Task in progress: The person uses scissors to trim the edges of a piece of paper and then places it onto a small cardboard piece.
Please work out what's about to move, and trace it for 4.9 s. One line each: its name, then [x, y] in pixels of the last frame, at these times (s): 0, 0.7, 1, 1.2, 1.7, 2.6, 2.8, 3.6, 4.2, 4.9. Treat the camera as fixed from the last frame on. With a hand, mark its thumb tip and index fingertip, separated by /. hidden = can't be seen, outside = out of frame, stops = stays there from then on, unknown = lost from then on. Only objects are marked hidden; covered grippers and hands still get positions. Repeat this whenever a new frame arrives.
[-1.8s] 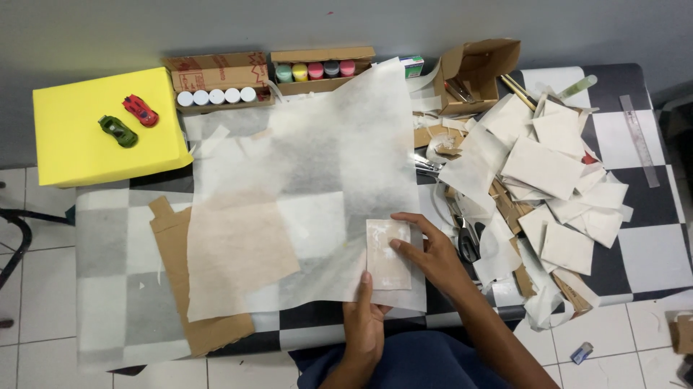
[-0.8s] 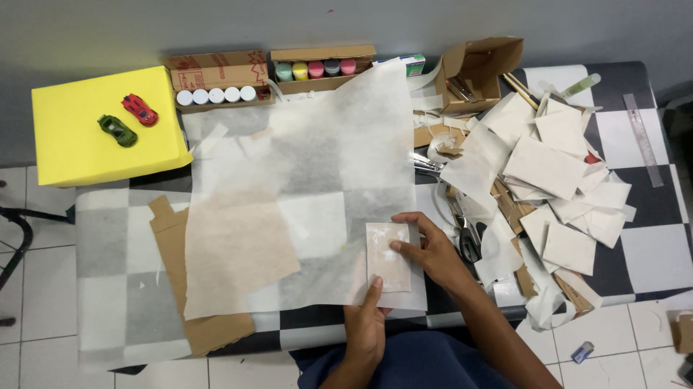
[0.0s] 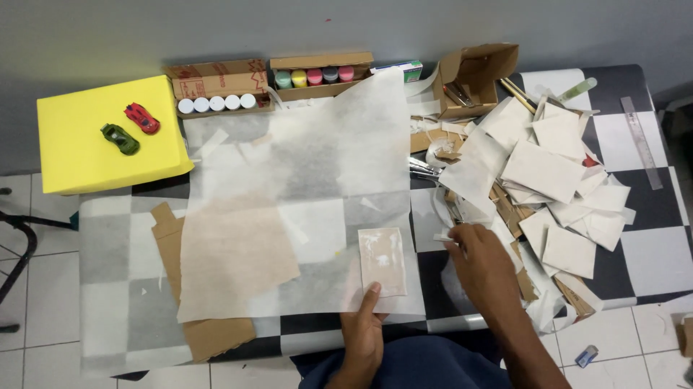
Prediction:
small cardboard rectangle: [382, 263] [381, 261] [379, 260] [379, 262] [381, 265] [387, 274] [384, 276] [355, 283] [347, 290] [358, 296]
large translucent white paper sheet: [300, 209] [301, 209] [299, 208] [299, 208] [301, 210] [306, 216] [308, 216] [298, 218] [299, 223] [306, 225]
black-handled scissors: [455, 212] [471, 233] [463, 243] [467, 249] [531, 248] [436, 236] [427, 238] [423, 296] [354, 341] [357, 328]
translucent white paper offcut: [471, 177] [471, 177] [478, 193] [484, 204] [465, 203] stops
left hand: [378, 286]/[361, 267] [376, 284]/[361, 267] [375, 284]/[356, 267] [375, 285]/[350, 267] [375, 288]/[351, 268] [379, 297]/[348, 276] [374, 299]/[353, 278] [347, 297]/[327, 274] [338, 303]/[317, 279] [346, 309]/[322, 287]
right hand: [449, 245]/[451, 239] [466, 252]/[478, 223] [469, 265]/[458, 251] [465, 272]/[465, 255] [519, 266]/[504, 239] [408, 250]/[420, 234] [404, 250]/[415, 228] [486, 319]/[440, 302] [472, 318]/[431, 308] [465, 309]/[428, 290]

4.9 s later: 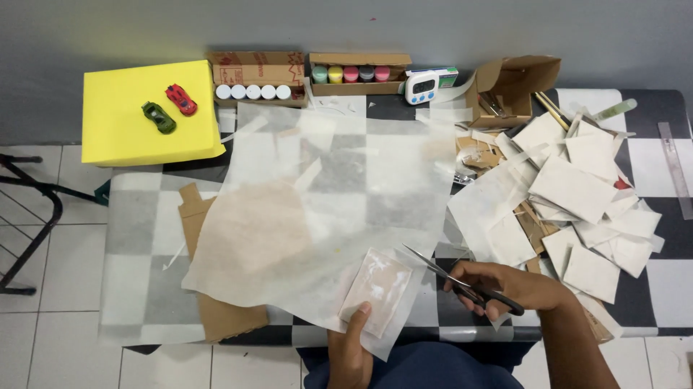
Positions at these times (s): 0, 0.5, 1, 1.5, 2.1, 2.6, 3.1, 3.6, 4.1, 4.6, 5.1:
black-handled scissors: [458, 283] [457, 284] [456, 280] [458, 281] [461, 278] [463, 279] [462, 280] [463, 273] [467, 274] stops
left hand: [364, 303]/[339, 279] [365, 305]/[343, 281] [366, 306]/[349, 283] [366, 305]/[346, 281] [368, 303]/[347, 277] [370, 305]/[350, 279] [369, 305]/[352, 279] [375, 303]/[372, 281] [377, 307]/[366, 280] [377, 306]/[373, 288] [375, 307]/[360, 280]
right hand: [487, 313]/[447, 293] [480, 315]/[448, 294] [477, 313]/[452, 292] [476, 311]/[450, 290] [477, 309]/[452, 289] [485, 308]/[451, 290] [482, 310]/[451, 290] [482, 305]/[454, 285] [487, 309]/[454, 285] [495, 302]/[459, 284] [491, 304]/[461, 281]

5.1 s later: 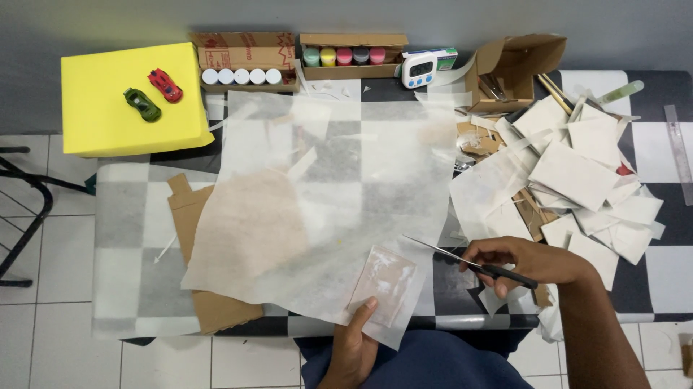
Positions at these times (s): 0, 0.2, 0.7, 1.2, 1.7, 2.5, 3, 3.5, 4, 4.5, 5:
small cardboard rectangle: [382, 286] [382, 285] [379, 284] [383, 286] [387, 289] [389, 290] [390, 291] [362, 307] [372, 290] [389, 263] [398, 192]
large translucent white paper sheet: [328, 207] [330, 207] [330, 207] [332, 207] [335, 207] [338, 206] [340, 206] [336, 197] [323, 283] [324, 173] [343, 231]
black-handled scissors: [469, 264] [467, 261] [464, 258] [456, 257] [447, 254] [439, 250] [437, 249] [485, 252] [507, 210] [439, 210] [459, 176]
left hand: [372, 299]/[357, 272] [371, 299]/[354, 272] [370, 297]/[352, 271] [373, 299]/[362, 276] [376, 300]/[361, 275] [377, 300]/[366, 278] [378, 301]/[363, 275] [347, 313]/[343, 286] outside/[315, 363] [370, 249]/[407, 211] [283, 117]/[363, 149]
right hand: [491, 297]/[460, 273] [488, 295]/[466, 274] [480, 286]/[459, 272] [475, 287]/[453, 271] [467, 284]/[445, 266] [457, 276]/[454, 263] [453, 281]/[462, 269] [511, 287]/[484, 270] [593, 270]/[482, 231] [410, 262]/[415, 205] [416, 202]/[430, 169]

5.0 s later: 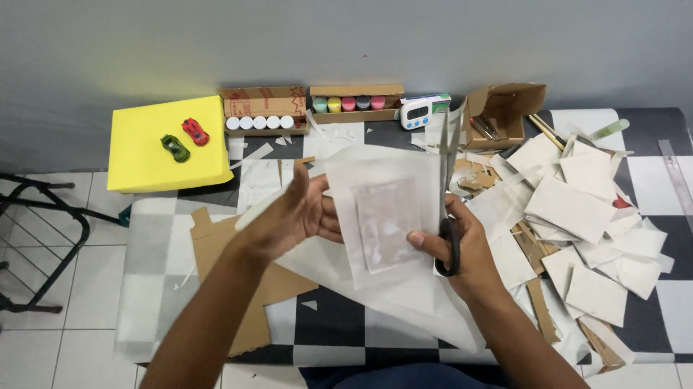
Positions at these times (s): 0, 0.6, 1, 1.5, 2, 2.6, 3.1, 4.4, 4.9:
small cardboard rectangle: [390, 225] [371, 209] [351, 198] [340, 220] [328, 226] [332, 229] [324, 238] [311, 241] [324, 243]
large translucent white paper sheet: [341, 259] [370, 249] [356, 210] [349, 212] [342, 210] [345, 213] [335, 211] [331, 225] [336, 224]
black-handled scissors: [445, 211] [457, 217] [450, 304] [427, 275] [422, 273] [418, 270] [411, 278] [415, 274] [419, 268]
left hand: [289, 164]/[360, 187] [372, 222]/[347, 185] [350, 209]/[320, 173] [341, 232]/[310, 196] [328, 237]/[291, 203] [334, 242]/[301, 209] [322, 250]/[302, 219] [314, 255]/[280, 228] [327, 256]/[291, 229]
right hand: [406, 233]/[420, 204] [448, 274]/[445, 216] [489, 350]/[438, 319] [469, 321]/[413, 293] [464, 320]/[411, 290] [467, 311]/[401, 291] [468, 304]/[393, 299] [447, 314]/[403, 290] [450, 311]/[407, 284]

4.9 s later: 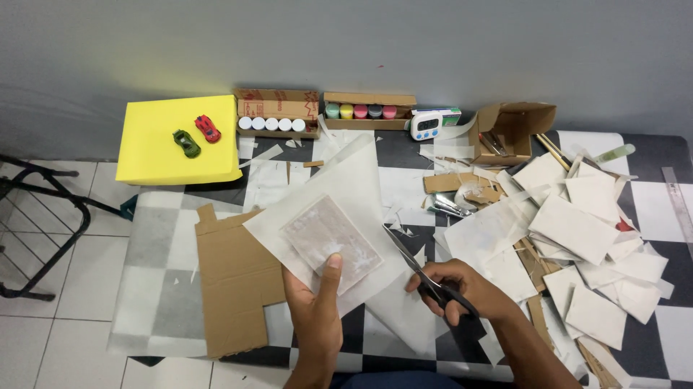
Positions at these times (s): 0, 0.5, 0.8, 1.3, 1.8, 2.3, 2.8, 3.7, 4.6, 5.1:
small cardboard rectangle: [331, 244] [328, 243] [337, 246] [345, 248] [351, 252] [357, 255] [363, 260] [365, 270] [331, 257] [387, 251]
large translucent white paper sheet: [344, 227] [339, 227] [341, 227] [344, 222] [343, 221] [339, 220] [337, 220] [321, 238] [340, 292] [340, 292]
black-handled scissors: [422, 276] [419, 271] [420, 268] [419, 263] [418, 257] [419, 254] [419, 251] [413, 252] [422, 242] [439, 229]
left hand: [334, 257]/[299, 228] [331, 256]/[298, 230] [341, 258]/[307, 231] [347, 259]/[320, 233] [353, 263]/[329, 238] [359, 266]/[334, 241] [365, 270]/[341, 245] [364, 281]/[345, 255] [330, 265]/[312, 241] [383, 259]/[380, 224]
right hand: [452, 319]/[409, 291] [441, 310]/[408, 286] [445, 311]/[406, 283] [448, 306]/[422, 286] [445, 303]/[422, 284] [441, 298]/[417, 277] [438, 289]/[415, 268] [440, 296]/[421, 282] [402, 275]/[412, 233] [398, 250]/[416, 223]

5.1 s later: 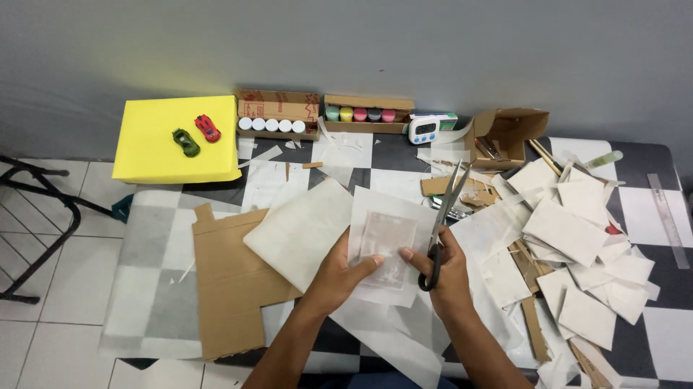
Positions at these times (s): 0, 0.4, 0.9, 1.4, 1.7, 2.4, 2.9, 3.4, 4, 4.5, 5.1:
small cardboard rectangle: [387, 251] [373, 251] [378, 248] [378, 250] [379, 250] [383, 254] [381, 256] [382, 259] [383, 263] [387, 267] [389, 270]
black-handled scissors: [437, 229] [458, 236] [470, 247] [469, 245] [469, 244] [469, 241] [464, 239] [457, 238] [449, 235] [444, 235] [439, 234]
left hand: [384, 258]/[380, 225] [360, 260]/[364, 225] [369, 253]/[369, 225] [369, 256]/[370, 226] [369, 255]/[370, 224] [373, 258]/[374, 226] [373, 261]/[375, 230] [373, 264]/[378, 233] [373, 269]/[378, 236] [378, 271]/[382, 241] [380, 274]/[386, 246]
right hand: [398, 250]/[415, 224] [464, 279]/[447, 241] [474, 288]/[453, 252] [476, 291]/[457, 252] [480, 288]/[462, 250] [483, 285]/[461, 248] [479, 280]/[458, 246] [471, 278]/[452, 243] [465, 278]/[444, 241] [462, 276]/[441, 239] [456, 276]/[437, 239]

